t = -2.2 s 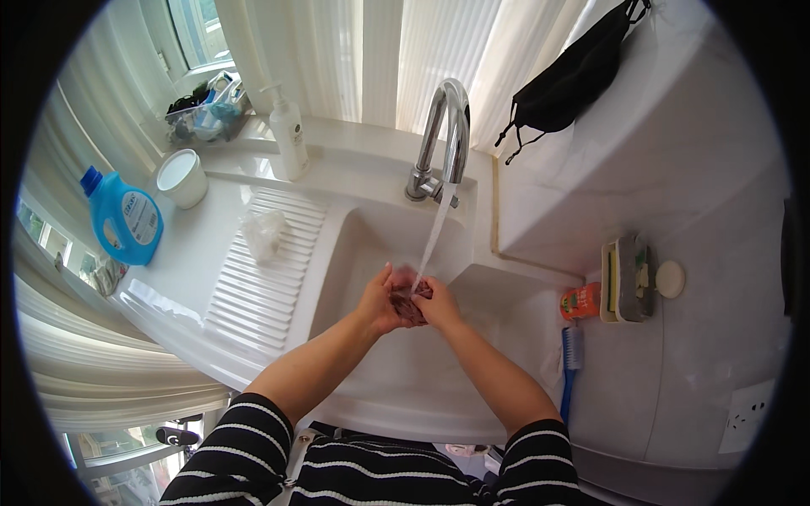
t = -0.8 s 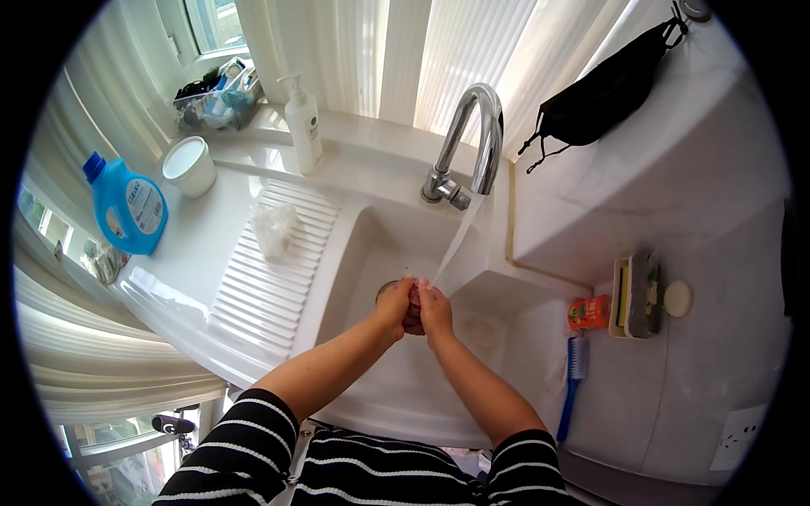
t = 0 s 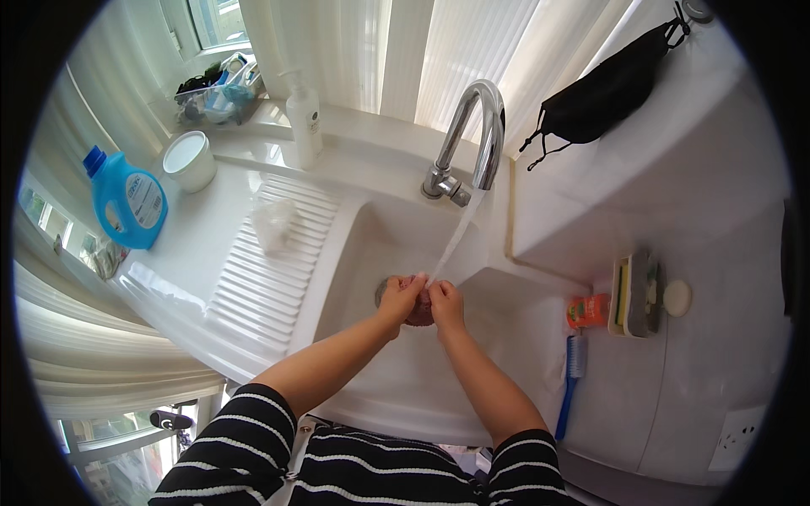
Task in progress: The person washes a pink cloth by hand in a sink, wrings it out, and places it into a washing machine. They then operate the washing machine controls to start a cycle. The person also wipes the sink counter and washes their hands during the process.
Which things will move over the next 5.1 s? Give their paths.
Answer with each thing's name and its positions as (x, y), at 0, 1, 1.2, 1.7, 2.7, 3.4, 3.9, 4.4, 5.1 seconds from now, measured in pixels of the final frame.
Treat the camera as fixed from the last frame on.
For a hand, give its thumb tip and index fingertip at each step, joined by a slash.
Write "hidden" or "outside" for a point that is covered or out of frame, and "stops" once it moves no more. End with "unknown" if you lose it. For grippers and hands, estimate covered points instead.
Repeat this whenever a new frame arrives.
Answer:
pink cloth: (421, 307) (431, 291) (441, 289) (408, 284) (399, 318) (395, 307) (324, 295) (281, 291) (277, 299)
left hand: (418, 278)/(418, 286) (429, 272)/(436, 268) (427, 273)/(430, 267) (391, 272)/(395, 265) (418, 339)/(411, 329) (408, 328)/(400, 317) (304, 270)/(292, 248) (249, 262)/(262, 262) (251, 417)/(251, 405)
right hand: (429, 283)/(426, 293) (439, 276)/(442, 256) (474, 220)/(484, 206) (446, 222)/(461, 215) (387, 288)/(396, 311) (391, 280)/(391, 298) (342, 293)/(347, 273) (289, 295)/(297, 274) (319, 387)/(335, 363)

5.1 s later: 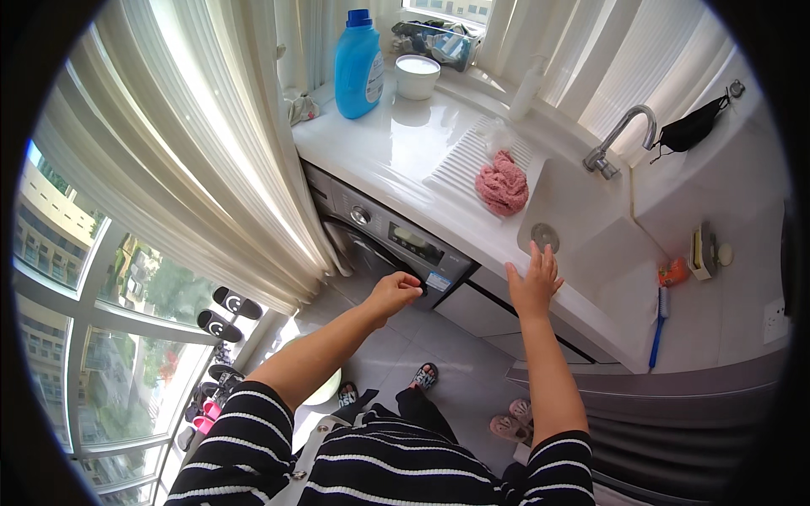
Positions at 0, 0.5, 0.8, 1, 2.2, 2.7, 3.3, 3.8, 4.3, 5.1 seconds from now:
left hand: (420, 290)/(418, 283) (375, 302)/(373, 297) (363, 253)/(359, 251) (364, 222)/(353, 220) (378, 228)/(358, 230) (367, 217)/(354, 215) (364, 215)/(356, 216) (362, 212)/(360, 218) stops
right hand: (509, 267)/(533, 244) (530, 247)/(549, 245) (537, 242)/(545, 254) (540, 244)/(545, 255) (537, 250)/(542, 259) stops

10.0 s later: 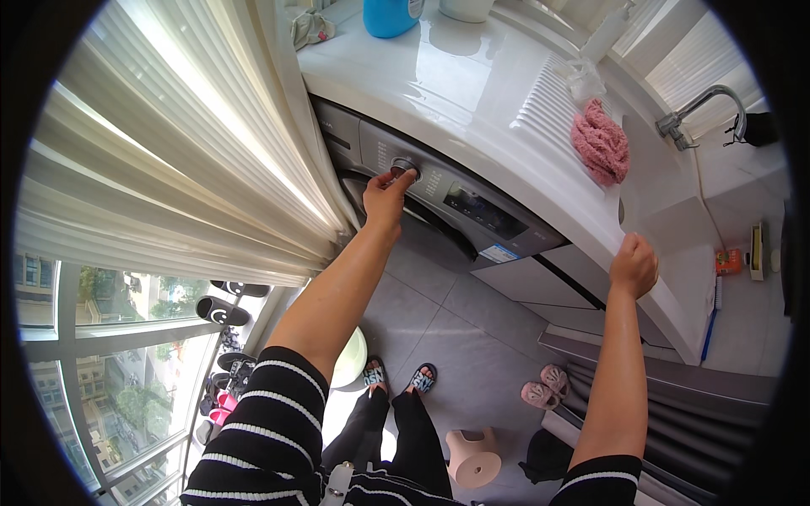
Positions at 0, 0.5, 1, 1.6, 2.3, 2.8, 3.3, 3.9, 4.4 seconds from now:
detergent drawer: (338, 130) (338, 130) (338, 130) (338, 130) (338, 130) (341, 141) (306, 154) (297, 157) (335, 134)
left hand: (413, 172)/(395, 174) (416, 173)/(393, 171) (395, 258)/(387, 262) (303, 352)/(301, 351) (357, 190)/(352, 176) (311, 113)/(327, 131) (265, 158)/(295, 173) (259, 163)/(262, 175) (317, 123)/(304, 132)
right hand: (635, 235)/(631, 245) (636, 235)/(631, 245) (636, 235)/(632, 244) (605, 242)/(630, 224) (579, 288)/(623, 242) (583, 299)/(625, 251) (588, 298)/(627, 248) stops

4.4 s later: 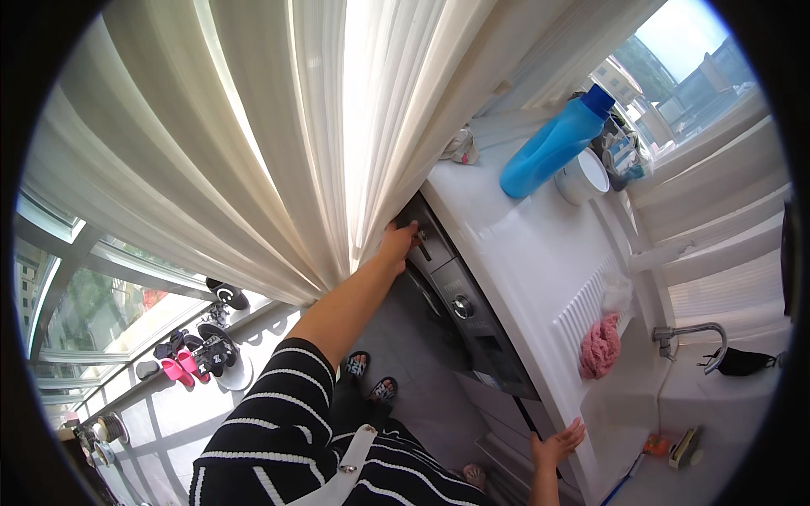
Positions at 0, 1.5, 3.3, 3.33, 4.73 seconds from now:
detergent drawer: (424, 239) (434, 253) stops
left hand: (414, 220)/(396, 212) (457, 295)/(442, 287) (454, 283)/(454, 302) stops
right hand: (536, 435)/(581, 419) (578, 398)/(579, 405) stops

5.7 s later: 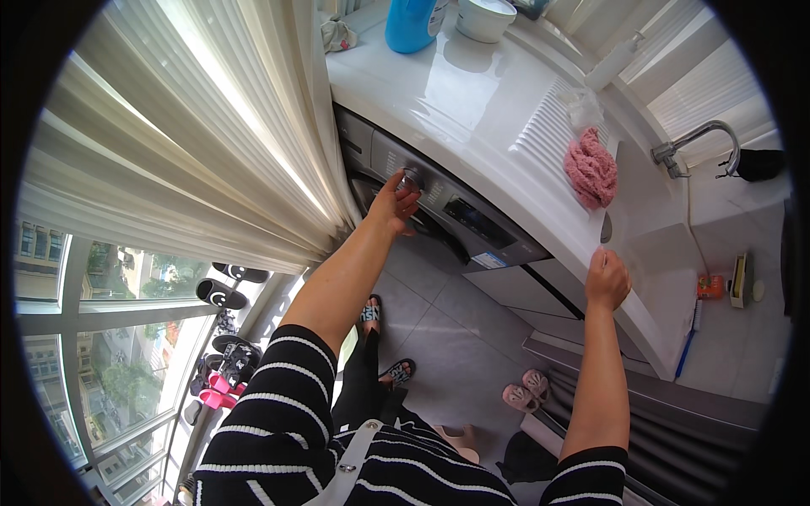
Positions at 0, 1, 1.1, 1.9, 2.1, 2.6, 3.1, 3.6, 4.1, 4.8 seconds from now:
left hand: (401, 168)/(416, 187) (466, 243)/(458, 250) (473, 244)/(465, 251) (481, 237)/(472, 250) (480, 236)/(471, 250) (481, 236)/(471, 251) (480, 237)/(470, 248) (484, 241)/(473, 252) (489, 245)/(479, 258) (486, 286)/(476, 287)

